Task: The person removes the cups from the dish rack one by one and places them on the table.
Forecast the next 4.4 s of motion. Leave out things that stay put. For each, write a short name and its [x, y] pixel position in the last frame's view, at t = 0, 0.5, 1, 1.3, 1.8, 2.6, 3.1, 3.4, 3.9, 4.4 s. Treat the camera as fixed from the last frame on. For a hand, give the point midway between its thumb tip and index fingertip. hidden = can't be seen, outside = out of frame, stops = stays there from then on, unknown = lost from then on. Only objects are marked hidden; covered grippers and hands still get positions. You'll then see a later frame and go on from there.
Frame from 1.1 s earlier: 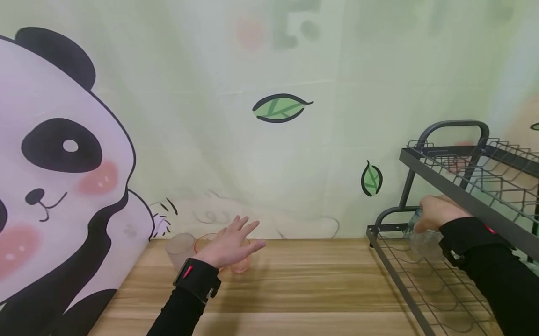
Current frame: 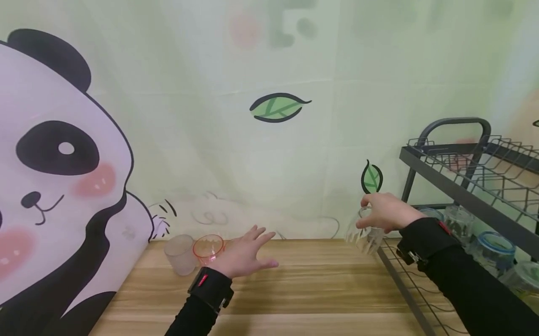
clear rounded glass cup: [365, 231] [349, 228] [320, 229] [309, 231] [299, 231] [282, 240] [273, 247] [272, 251] [269, 254] [266, 255]
left hand: [273, 242] [282, 237] [289, 231] [288, 228] [283, 220] [277, 225] [277, 233] [277, 236] [277, 241] [275, 242]
right hand: [347, 213] [334, 211] [315, 209] [312, 208] [306, 216] [318, 232] [319, 249] [325, 258] [326, 264] [331, 260]

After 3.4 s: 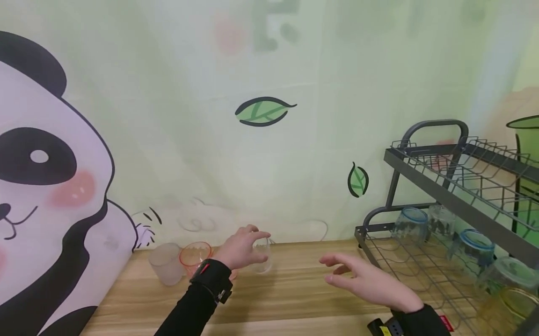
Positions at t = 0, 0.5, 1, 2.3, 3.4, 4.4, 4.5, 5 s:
left hand: [266, 240] [266, 245] [264, 247] [273, 231] [290, 255] [305, 269] [300, 267] [284, 265]
right hand: [314, 261] [314, 268] [320, 264] [337, 245] [380, 220] [388, 211] stops

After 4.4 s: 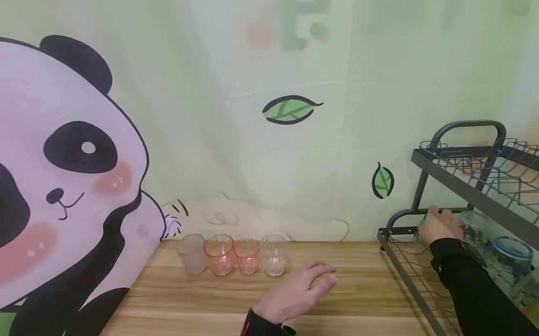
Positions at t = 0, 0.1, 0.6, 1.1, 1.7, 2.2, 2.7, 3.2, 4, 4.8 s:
blue tinted glass cup: [430, 231] [429, 230] [429, 232] [429, 229] [425, 215] [412, 214] [382, 219] [343, 247] [332, 263] [324, 266]
left hand: [328, 266] [322, 264] [306, 261] [302, 262] [298, 258] [302, 263] [309, 266] [310, 259] [304, 249] [309, 249]
right hand: [414, 214] [413, 213] [412, 215] [409, 210] [405, 195] [394, 196] [362, 207] [330, 234] [325, 244] [329, 250]

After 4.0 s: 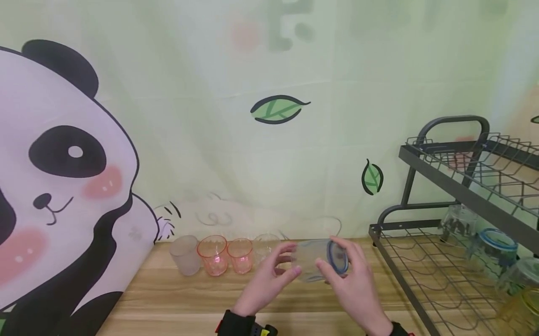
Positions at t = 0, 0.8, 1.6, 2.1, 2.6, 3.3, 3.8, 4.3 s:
blue tinted glass cup: [321, 259] [312, 264] [312, 265] [310, 272] [308, 267] [310, 263] [302, 256] [297, 255]
left hand: [295, 247] [299, 247] [309, 253] [311, 260] [311, 254] [315, 252] [309, 249] [306, 246]
right hand: [315, 242] [319, 247] [354, 288] [346, 293] [347, 303] [350, 303] [353, 285] [352, 272]

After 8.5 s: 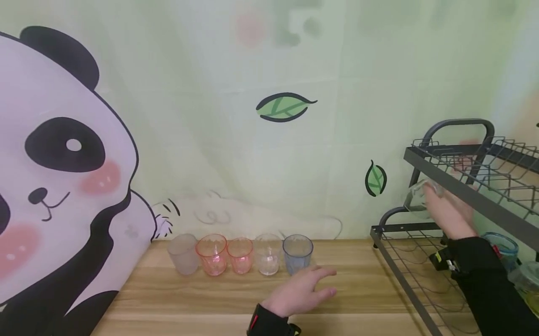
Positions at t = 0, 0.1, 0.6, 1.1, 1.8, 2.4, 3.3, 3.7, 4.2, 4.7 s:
clear faceted glass cup: hidden [415, 194] [376, 218] [337, 234] [324, 235] [318, 235] [305, 236] [307, 241] [288, 254] [232, 269]
left hand: [329, 271] [330, 271] [331, 259] [303, 231] [296, 227] [295, 226] [287, 225] [289, 228] [282, 240] [233, 255]

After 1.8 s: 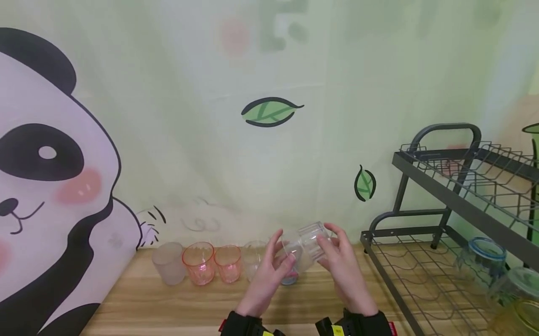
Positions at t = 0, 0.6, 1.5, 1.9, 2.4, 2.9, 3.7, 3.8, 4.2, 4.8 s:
clear faceted glass cup: [307, 246] [300, 247] [286, 248] [287, 255] [267, 269] [209, 285] [160, 297] stops
left hand: [284, 234] [283, 233] [274, 232] [276, 235] [270, 248] [220, 264] [176, 274] [175, 273] [177, 271] [182, 264]
right hand: [314, 223] [310, 223] [299, 229] [303, 231] [315, 229] [317, 229] [309, 231] [308, 231] [303, 232] [302, 232]

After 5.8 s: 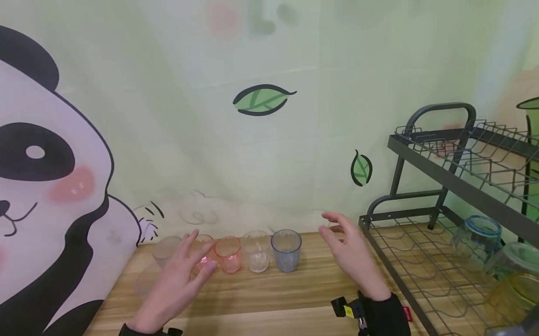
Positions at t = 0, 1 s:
left hand: [216, 245] [293, 256]
right hand: [313, 216] [385, 202]

